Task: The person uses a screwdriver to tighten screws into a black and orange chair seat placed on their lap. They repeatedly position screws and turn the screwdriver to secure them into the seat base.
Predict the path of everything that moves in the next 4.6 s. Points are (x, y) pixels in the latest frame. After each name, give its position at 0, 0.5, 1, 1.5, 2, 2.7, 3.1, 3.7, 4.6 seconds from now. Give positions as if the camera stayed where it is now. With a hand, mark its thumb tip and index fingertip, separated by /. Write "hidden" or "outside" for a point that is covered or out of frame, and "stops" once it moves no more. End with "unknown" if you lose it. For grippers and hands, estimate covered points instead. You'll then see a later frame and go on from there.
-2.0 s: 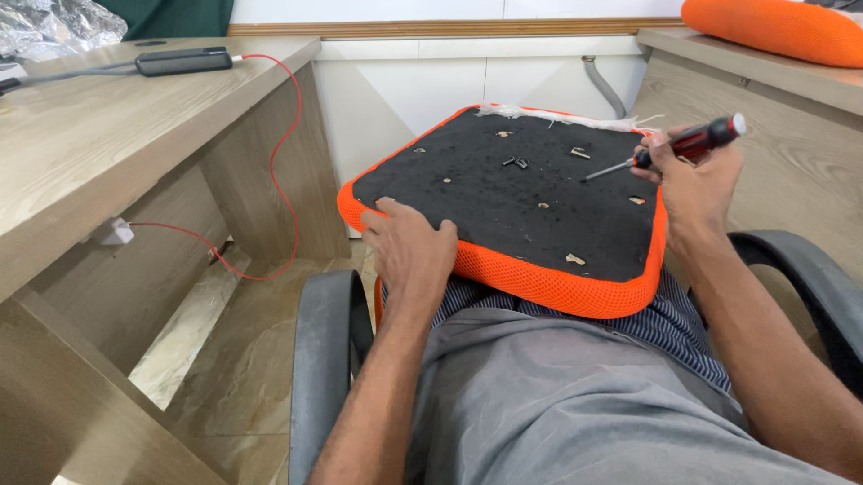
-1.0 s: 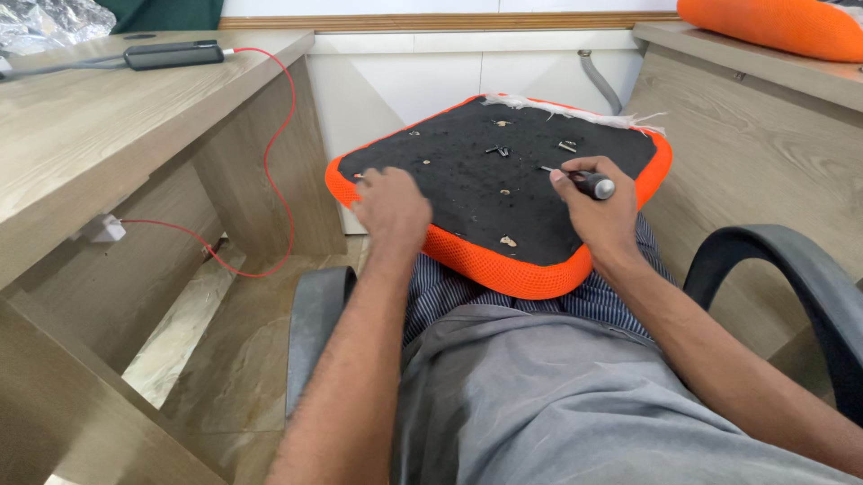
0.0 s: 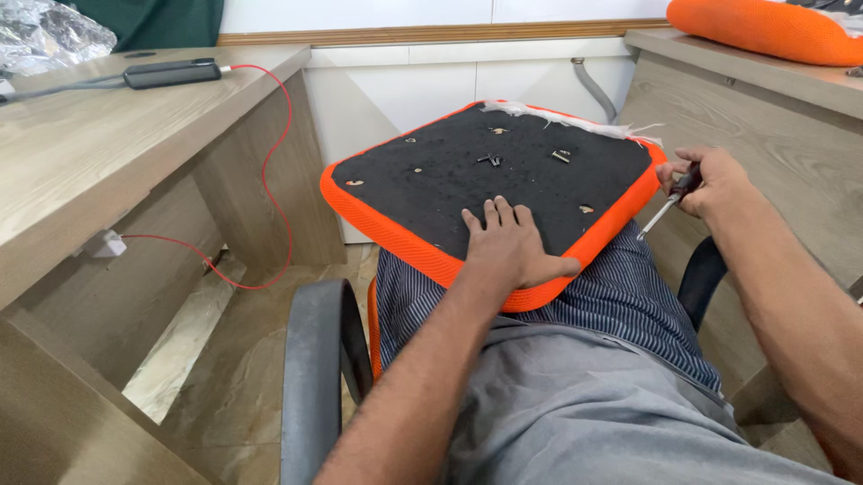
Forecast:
black and orange chair seat: (494, 189) (498, 198) (507, 203) (513, 210) (517, 205) (529, 216) (536, 220) (529, 224) (527, 222)
red and black screwdriver: (678, 193) (674, 184) (683, 172) (703, 184) (697, 152) (714, 174) (740, 177) (605, 178) (603, 196)
small silver screw: (560, 158) (560, 158) (560, 158) (560, 158) (560, 158) (560, 158) (560, 158) (559, 183) (557, 219)
left hand: (578, 269)/(512, 206) (492, 288)/(470, 216) (423, 200)/(390, 186) (388, 212)/(326, 206) (392, 207)/(330, 209) (354, 219)/(339, 223) (359, 226)/(353, 232) (434, 219)/(427, 217) (493, 224)/(486, 227)
right hand: (683, 152)/(672, 167) (636, 155)/(650, 162) (644, 190)/(684, 189) (680, 208)/(717, 208) (658, 156)/(683, 168) (679, 187)/(722, 200) (700, 191)/(727, 195) (589, 207)/(611, 187) (581, 219)/(569, 208)

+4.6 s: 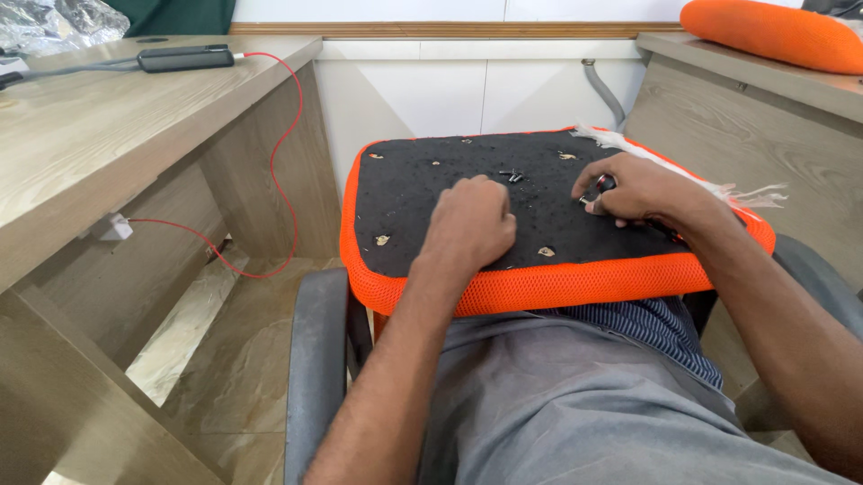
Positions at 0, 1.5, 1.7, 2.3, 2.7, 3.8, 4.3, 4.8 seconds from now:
red and black screwdriver: (614, 190) (588, 193) (584, 201) (646, 169) (622, 127) (599, 103) (583, 106) (562, 111)
small silver screw: (584, 201) (547, 230) (548, 230) (551, 228) (549, 226) (543, 221) (540, 225) (541, 229)
left hand: (504, 215)/(497, 217) (546, 244)/(541, 193) (551, 249)/(538, 202) (555, 243)/(550, 228) (567, 232)/(557, 220) (555, 239)/(548, 219) (554, 240)/(545, 223) (561, 236)/(543, 225)
right hand: (591, 213)/(579, 201) (549, 237)/(552, 228) (543, 244)/(540, 234) (584, 71)/(596, 104) outside/(651, 29) (571, 143)/(566, 120) (562, 150)/(560, 129) (547, 169)/(557, 147)

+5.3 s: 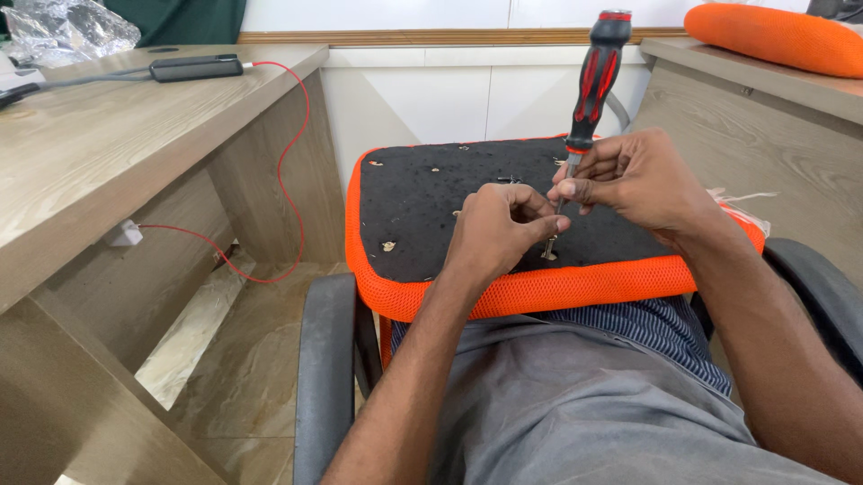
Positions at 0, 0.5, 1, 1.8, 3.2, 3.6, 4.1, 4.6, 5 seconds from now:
red and black screwdriver: (585, 124) (583, 124) (598, 121) (578, 122) (568, 121) (575, 121) (579, 122) (576, 122) (589, 123)
left hand: (567, 225)/(551, 223) (561, 218)/(559, 212) (554, 217)/(563, 218) (562, 207)/(564, 217) (559, 206)/(561, 212) (562, 206)/(553, 205) (567, 205)/(559, 206) (559, 208)/(564, 218) (573, 208)/(556, 217)
right hand: (564, 188)/(560, 179) (560, 190)/(560, 181) (585, 132)/(549, 107) (567, 141)/(576, 115) (568, 141)/(563, 125) (594, 125)/(564, 118) (573, 135)/(562, 120) (590, 126)/(560, 114) (571, 139)/(578, 118)

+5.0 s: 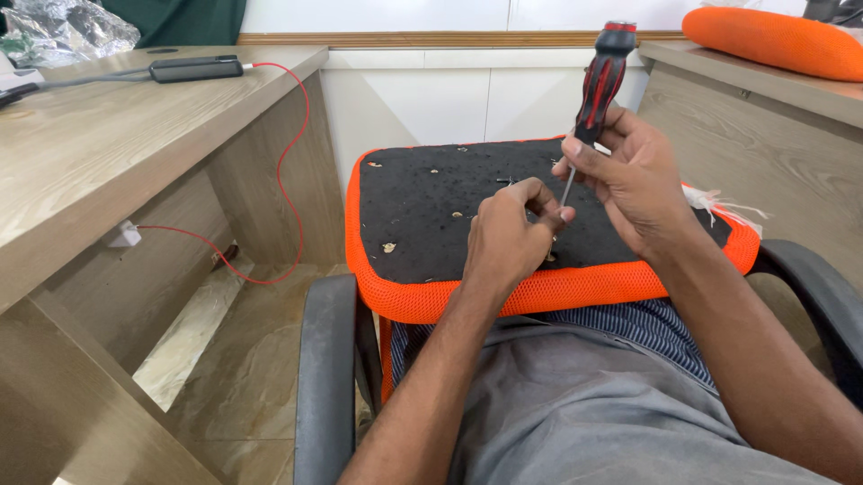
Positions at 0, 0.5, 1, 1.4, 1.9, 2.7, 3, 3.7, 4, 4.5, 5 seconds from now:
red and black screwdriver: (588, 127) (591, 127) (579, 127) (566, 130) (586, 132) (579, 132) (582, 132) (578, 132) (586, 132) (580, 134) (574, 134)
right hand: (569, 143)/(577, 122) (582, 133)/(578, 125) (585, 136)/(562, 122) (581, 144)/(557, 131) (583, 141)/(563, 128) (604, 127)/(559, 126) (587, 141)/(579, 130) (589, 134)/(570, 141) (588, 134)/(566, 131) (581, 145)/(577, 135) (597, 131)/(551, 136)

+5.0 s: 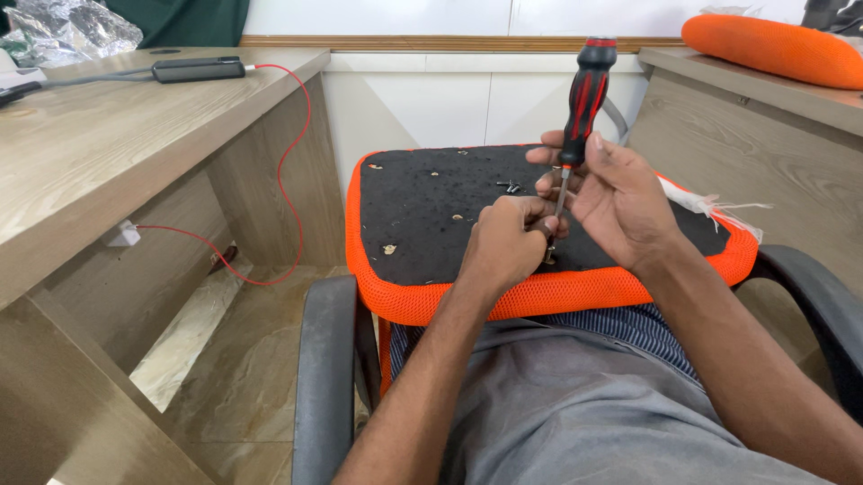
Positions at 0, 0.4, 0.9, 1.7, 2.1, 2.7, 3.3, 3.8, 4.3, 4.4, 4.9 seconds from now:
red and black screwdriver: (574, 139) (586, 139) (577, 140) (578, 141) (565, 141) (577, 140) (587, 142) (575, 142) (566, 142) (568, 143) (592, 144)
left hand: (557, 218)/(562, 221) (564, 223)/(555, 228) (566, 216)/(553, 228) (565, 219)/(548, 231) (552, 215)/(553, 227) (565, 217)/(559, 218) (570, 224)/(555, 229) (573, 220)/(550, 225) (562, 220)/(560, 229) stops
right hand: (598, 136)/(551, 141) (585, 140)/(557, 145) (579, 143)/(569, 137) (573, 157)/(575, 139) (576, 149)/(558, 140) (603, 139)/(554, 142) (593, 133)/(556, 144) (581, 145)/(573, 140) (591, 136)/(552, 134) (585, 141)/(565, 136) (577, 145)/(553, 130)

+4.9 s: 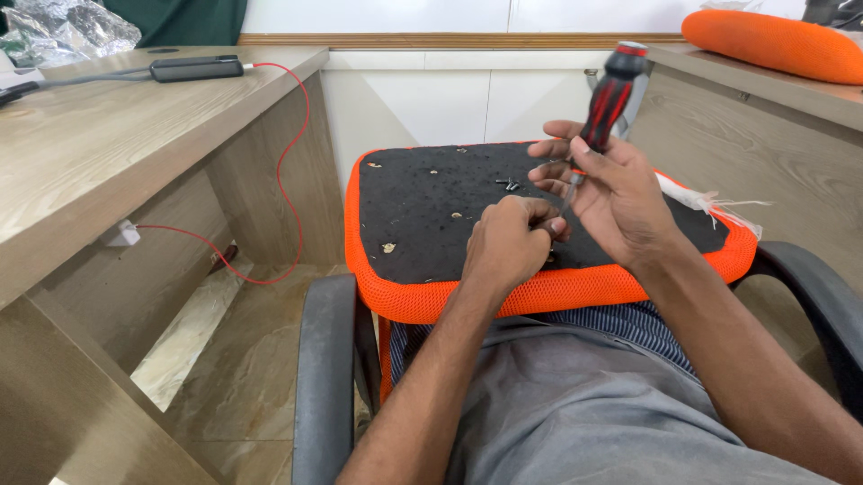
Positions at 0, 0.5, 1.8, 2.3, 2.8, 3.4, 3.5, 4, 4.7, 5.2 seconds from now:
red and black screwdriver: (592, 140) (577, 140) (572, 142) (575, 145) stops
right hand: (577, 142)/(553, 127) (569, 157)/(575, 128) (590, 139)/(568, 130) (598, 137)/(552, 133) (579, 144)/(565, 132) (570, 150)/(569, 133) (589, 139)/(556, 132) (569, 162)/(570, 135) (576, 155)/(579, 137) (607, 135)/(551, 137)

